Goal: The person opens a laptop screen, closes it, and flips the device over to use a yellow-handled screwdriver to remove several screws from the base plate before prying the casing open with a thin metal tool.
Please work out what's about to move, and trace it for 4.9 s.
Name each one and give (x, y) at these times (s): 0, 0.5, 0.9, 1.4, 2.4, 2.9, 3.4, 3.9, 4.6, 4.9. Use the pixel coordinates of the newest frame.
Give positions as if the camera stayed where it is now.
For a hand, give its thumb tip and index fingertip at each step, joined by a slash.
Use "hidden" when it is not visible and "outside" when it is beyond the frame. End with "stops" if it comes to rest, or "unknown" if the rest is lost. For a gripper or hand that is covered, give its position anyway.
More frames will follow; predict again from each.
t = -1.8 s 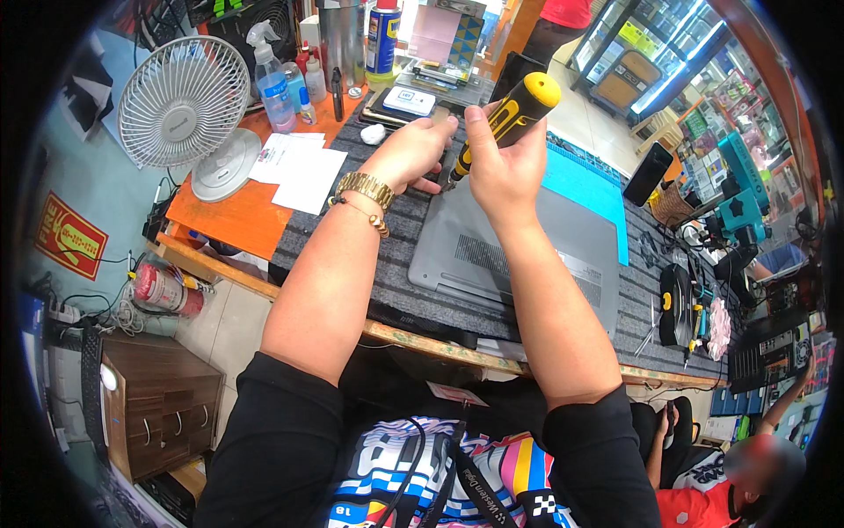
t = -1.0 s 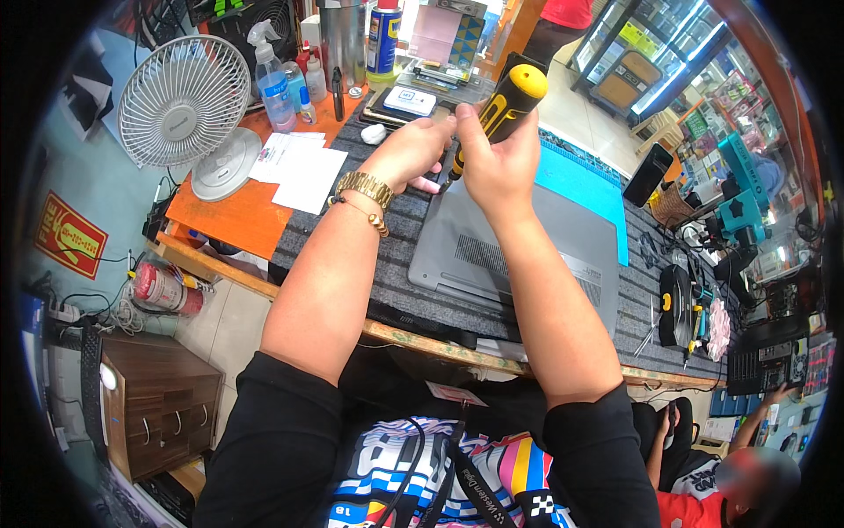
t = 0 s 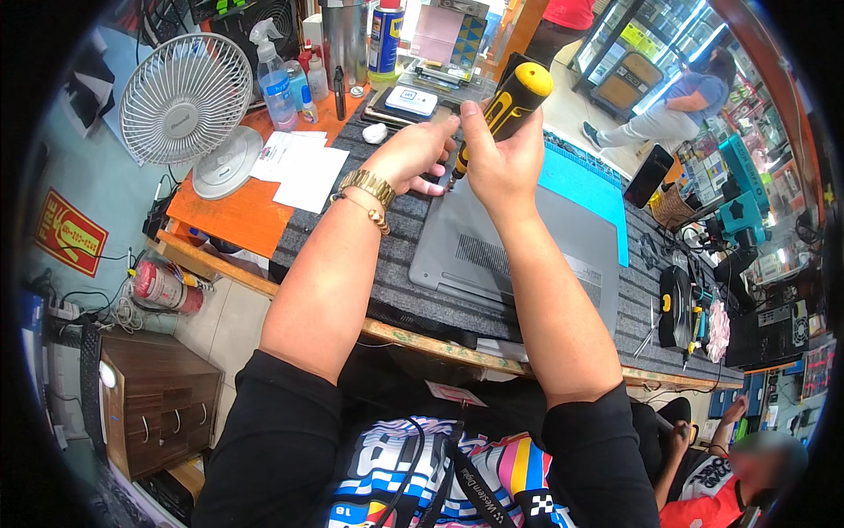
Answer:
yellow and black electric screwdriver: (497, 121) (512, 119) (511, 151) (508, 159) (515, 159) (530, 153) (510, 203) (483, 207) stops
left hand: (457, 120)/(454, 148) (440, 145)/(434, 158) (432, 144)/(421, 158) (434, 139)/(422, 155) (432, 145)/(421, 159) (432, 146)/(422, 160) (455, 162)/(434, 172) stops
right hand: (465, 109)/(494, 88) (478, 100)/(510, 83) (514, 115)/(519, 132) (516, 123)/(519, 146) (521, 129)/(520, 147) (544, 122)/(538, 136) (473, 185)/(494, 174) (431, 210)/(457, 197) stops

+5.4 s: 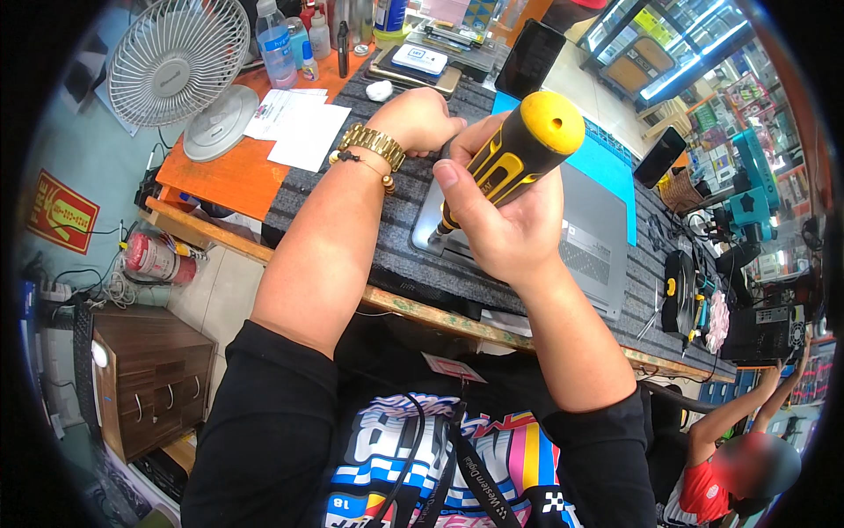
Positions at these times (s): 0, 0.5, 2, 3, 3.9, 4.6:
yellow and black electric screwdriver: (501, 168) (526, 167) (520, 178) (599, 173) (644, 223) (634, 242)
left hand: (459, 122)/(433, 133) (463, 119)/(437, 131) (471, 132)/(454, 130) (472, 159)/(471, 167) (521, 176)/(509, 180) (498, 148)/(478, 148)
right hand: (440, 170)/(468, 156) (478, 156)/(497, 145) (457, 177)/(490, 160) (622, 132)/(618, 129) (648, 193)/(653, 192) (598, 224)/(626, 219)

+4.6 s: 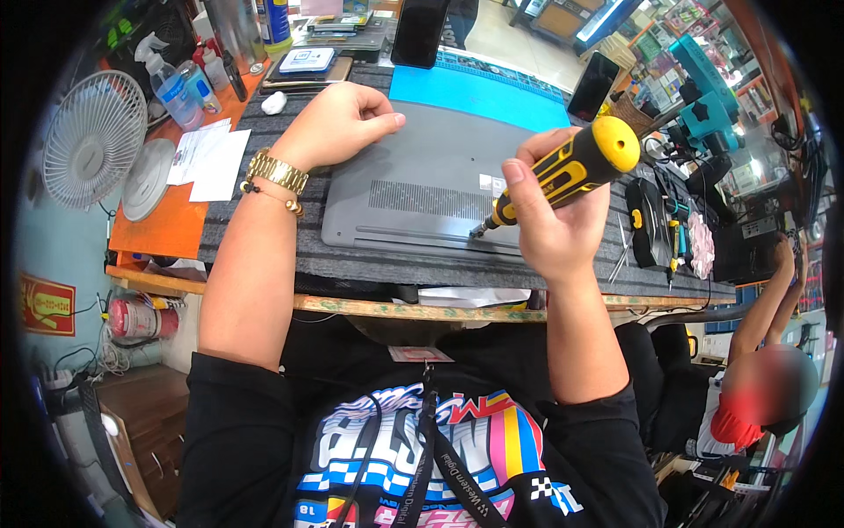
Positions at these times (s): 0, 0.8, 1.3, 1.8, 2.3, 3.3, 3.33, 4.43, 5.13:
yellow and black electric screwdriver: (554, 178) (526, 158) (540, 157) (544, 165) (644, 193) (580, 182) (580, 182) (567, 174) (553, 180)
left hand: (398, 123)/(381, 129) (467, 122)/(452, 114) (466, 154)/(462, 145) (479, 161)/(473, 154) (480, 185)/(472, 180) (469, 169)/(463, 165) (469, 170)/(463, 166) (467, 166)/(464, 166) (462, 174)/(455, 171)
right hand: (503, 169)/(537, 154) (489, 159)/(522, 119) (496, 161)/(522, 117) (486, 164)/(522, 142) (654, 164)/(657, 155) (545, 161)/(568, 153) (544, 161)/(567, 153) (528, 156)/(542, 148) (568, 136)/(560, 149)

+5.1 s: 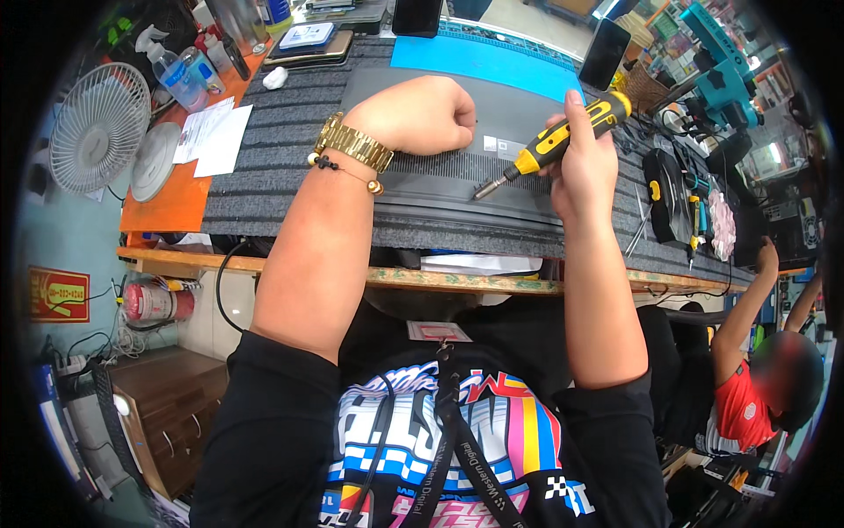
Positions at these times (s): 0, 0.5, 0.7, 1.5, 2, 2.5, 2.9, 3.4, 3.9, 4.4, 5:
yellow and black electric screwdriver: (561, 141) (552, 152) (559, 154) (561, 164) (690, 199) (675, 208) (671, 202) (671, 198) (671, 197) (673, 198) (687, 205)
left hand: (464, 136)/(458, 134) (462, 134)/(457, 132) (461, 133)/(456, 133) (461, 131)/(456, 131) (504, 148)/(498, 142) (512, 159)/(503, 153) stops
right hand: (574, 94)/(568, 110) (563, 113)/(558, 126) (572, 117)/(568, 130) (574, 130)/(573, 145) (713, 165)/(710, 173) (680, 176)/(690, 181) (661, 171)/(677, 169) (658, 169)/(673, 168) (665, 167)/(674, 166) (667, 168)/(675, 168) (691, 171)/(698, 173)

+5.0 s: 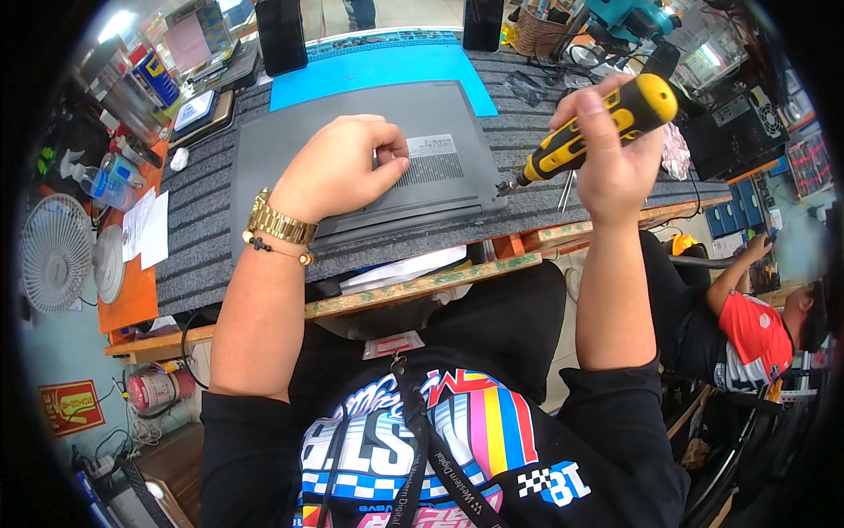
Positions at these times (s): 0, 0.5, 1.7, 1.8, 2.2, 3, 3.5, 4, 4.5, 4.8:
yellow and black electric screwdriver: (588, 136) (593, 137) (570, 169) (568, 167) (568, 170) (569, 169) (562, 164) (567, 165) (569, 168) (564, 162)
left hand: (401, 163)/(397, 154) (440, 192)/(436, 181) (434, 185)/(427, 179) stops
right hand: (575, 95)/(591, 95) (598, 92)/(601, 96) (606, 131)/(588, 139) (606, 130)/(587, 138) (603, 129)/(586, 138) (604, 129)/(585, 139) (594, 129)/(575, 137) (590, 128)/(580, 141) (593, 128)/(581, 143) (589, 123)/(576, 136)

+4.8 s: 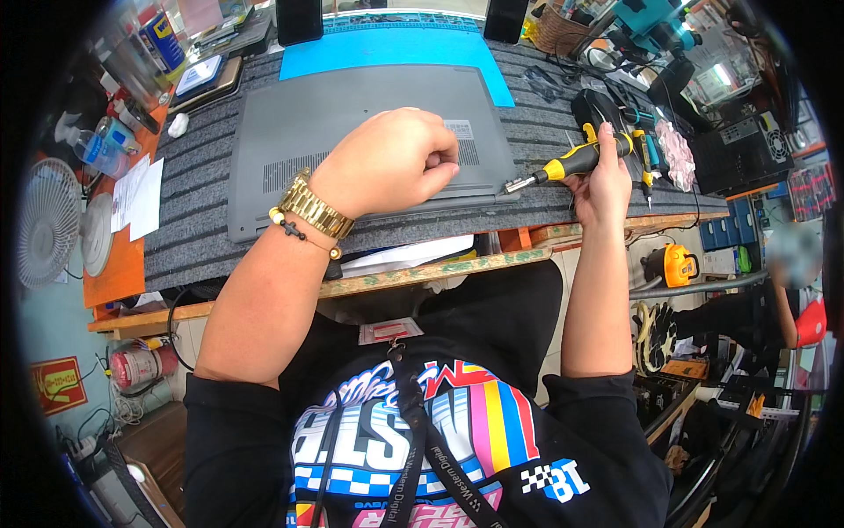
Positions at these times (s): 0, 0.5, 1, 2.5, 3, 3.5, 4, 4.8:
yellow and black electric screwdriver: (576, 161) (579, 161) (587, 161) (594, 155) (591, 151) (617, 156) (624, 163) (613, 143)
left hand: (447, 169)/(440, 164) (447, 168)/(441, 164) (447, 169)/(441, 165) (506, 209)/(518, 197) (504, 216)/(516, 203) (492, 166)/(501, 160) (460, 170)/(470, 161) (449, 176)/(462, 157)
right hand: (606, 126)/(590, 137) (611, 129)/(593, 141) (635, 133)/(601, 137) (645, 126)/(599, 110) (647, 123)/(590, 102) (669, 134)/(625, 111) (675, 150)/(634, 125) (687, 154)/(644, 122)

